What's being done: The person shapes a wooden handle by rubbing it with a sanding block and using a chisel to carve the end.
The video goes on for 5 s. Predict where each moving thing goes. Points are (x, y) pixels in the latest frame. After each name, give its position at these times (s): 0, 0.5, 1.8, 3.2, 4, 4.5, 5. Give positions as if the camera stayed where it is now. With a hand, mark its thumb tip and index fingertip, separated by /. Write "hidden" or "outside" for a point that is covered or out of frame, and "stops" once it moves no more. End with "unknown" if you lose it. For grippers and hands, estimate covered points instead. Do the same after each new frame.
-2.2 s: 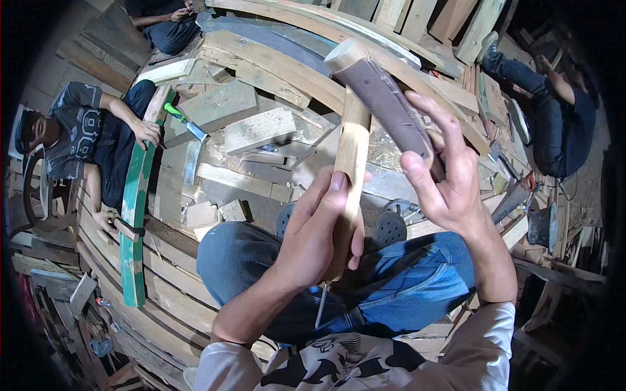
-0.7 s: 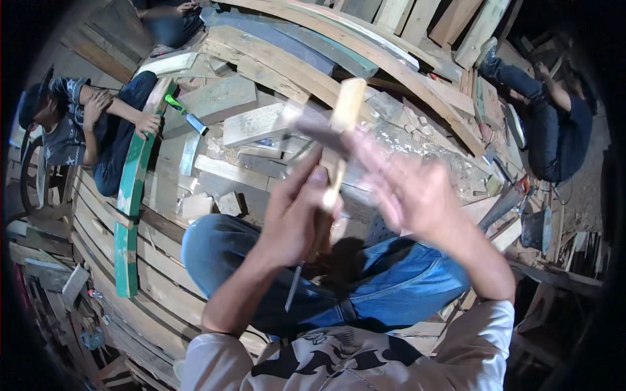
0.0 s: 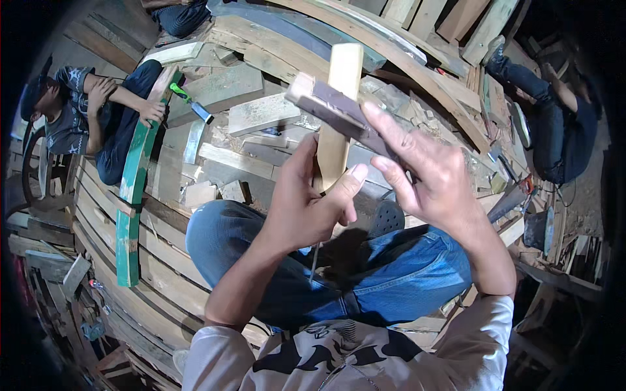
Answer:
wooden handle with metal blade: (333, 156) (322, 170) (327, 184) (304, 163) (372, 114) (404, 102) (382, 111)
sanding block: (347, 119) (321, 157) (363, 80) (418, 111) (393, 188) stops
left hand: (360, 165)/(352, 144) (356, 171)/(346, 165) (350, 196)/(342, 195) (317, 140)/(321, 165) (386, 105)/(383, 111) (391, 119)/(372, 106) (392, 122)/(384, 116)
right hand: (387, 162)/(373, 112) (380, 173)/(355, 137) (384, 155)/(373, 108) (425, 134)/(429, 103) (408, 98)/(399, 79) (444, 23)/(444, 40) (383, 40)/(395, 75)

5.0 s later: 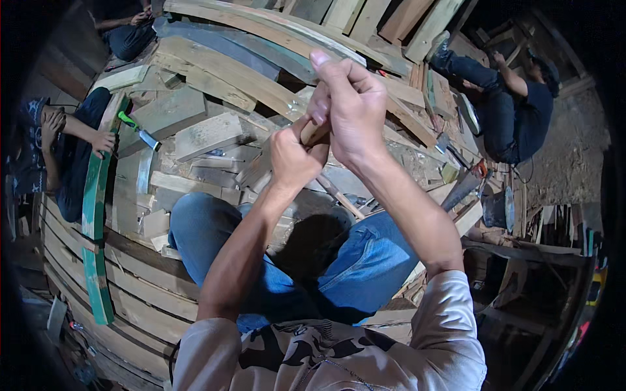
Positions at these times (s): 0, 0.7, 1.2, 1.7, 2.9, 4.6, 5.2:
wooden handle with metal blade: (313, 130) (313, 138) (306, 144) (252, 128) (316, 148) (339, 109) (379, 119)
left hand: (327, 137)/(318, 132) (324, 141)/(322, 134) (323, 142)/(318, 130) (278, 101)/(280, 115) (314, 163)/(296, 153) (347, 167)/(334, 170) (344, 183)/(340, 163)
right hand: (306, 63)/(320, 96) (293, 96)/(309, 123) (280, 115)/(303, 135) (270, 171)/(277, 105) (353, 141)/(356, 127) (304, 117)/(311, 126) (370, 75)/(382, 96)

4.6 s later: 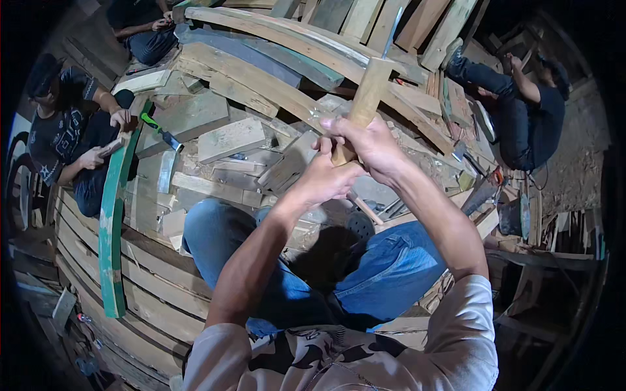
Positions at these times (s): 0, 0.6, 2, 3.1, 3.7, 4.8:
wooden handle with metal blade: (360, 112) (396, 121) (368, 116) (283, 154) (285, 167) (271, 231)
left hand: (367, 168)/(355, 171) (364, 184)/(360, 165) (368, 171)/(359, 172) (250, 91)/(264, 109) (265, 102)/(259, 140) (305, 223)/(273, 236)
right hand: (327, 118)/(334, 127) (387, 80)/(400, 100) (337, 101)/(356, 114) (303, 190)/(316, 191) (292, 195)/(305, 192) (274, 258)/(275, 249)

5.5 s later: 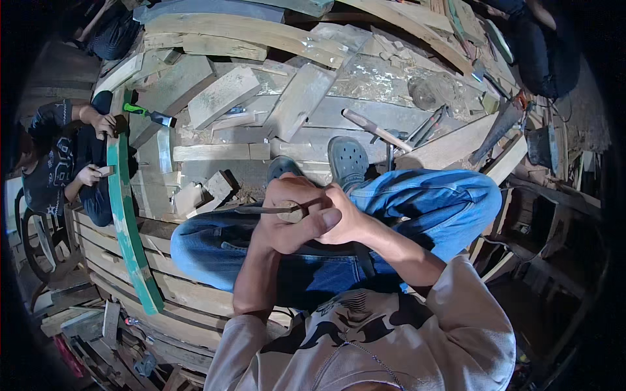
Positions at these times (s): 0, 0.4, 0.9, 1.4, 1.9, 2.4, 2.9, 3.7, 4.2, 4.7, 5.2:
wooden handle with metal blade: (296, 210) (281, 202) (310, 201) (359, 147) (355, 150) (354, 154) (353, 154) (367, 147) (378, 135) (292, 171) (293, 182)
left hand: (333, 219)/(312, 223) (290, 206)/(276, 215) (338, 200)/(320, 205) (301, 154)/(332, 137) (311, 155)/(322, 166) (326, 152)/(311, 129) (315, 149)/(329, 137) (304, 142)/(325, 165) (299, 143)/(321, 167) (286, 129)/(294, 156) (291, 148)/(298, 173)
right hand: (308, 225)/(310, 218) (301, 221)/(306, 213) (298, 220)/(296, 195) (313, 147)/(325, 162) (317, 139)/(336, 158) (310, 145)/(334, 164) (314, 144)/(332, 162) (332, 127)/(356, 154) (305, 144)/(326, 163) (303, 205)/(314, 205) (295, 195)/(301, 188)

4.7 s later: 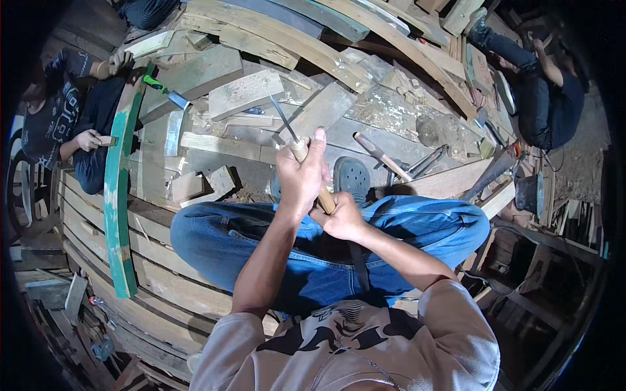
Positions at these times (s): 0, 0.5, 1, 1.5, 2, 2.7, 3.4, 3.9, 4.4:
wooden handle with metal blade: (313, 176) (316, 185) (308, 186) (294, 192) (304, 197) (292, 201) (308, 198) (299, 202) (384, 152)
left hand: (323, 134)/(322, 160) (329, 150)/(328, 175) (327, 165)/(305, 184) (277, 156)/(271, 177) (322, 183)/(305, 201) (281, 180)/(271, 201) (309, 190)/(300, 204) (318, 186)/(305, 206) (331, 173)/(357, 182)
right hand: (313, 211)/(322, 213) (310, 199)/(316, 194) (309, 206)/(316, 207) (310, 215)/(314, 213) (304, 218)/(310, 214) (305, 225)/(312, 220) (308, 226)/(309, 217) (305, 225)/(311, 217) (340, 151)/(353, 173)

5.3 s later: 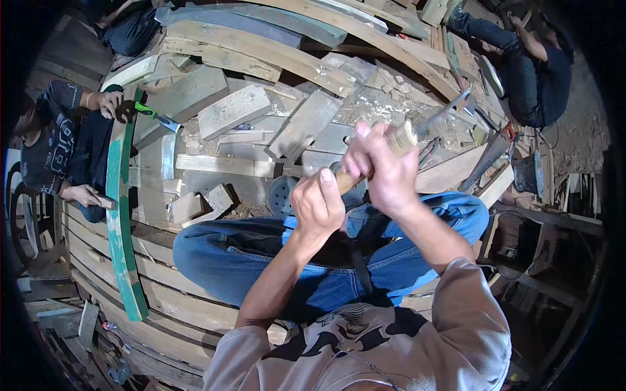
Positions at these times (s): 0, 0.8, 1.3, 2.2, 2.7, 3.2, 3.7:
wooden handle with metal blade: (372, 159) (381, 158) (367, 162) (370, 167) (353, 178) (342, 188) (341, 187)
left hand: (330, 170)/(333, 181) (334, 164)/(346, 195) (321, 166)/(327, 187) (316, 163)/(329, 181) (317, 172)/(309, 154) (329, 191)/(325, 182) (336, 195)/(334, 188)
right hand: (366, 118)/(380, 146) (372, 120)/(381, 146) (385, 111)/(383, 134) (350, 150)/(352, 167) (325, 178)/(326, 179) (319, 196)/(321, 193) (326, 197)/(322, 186)

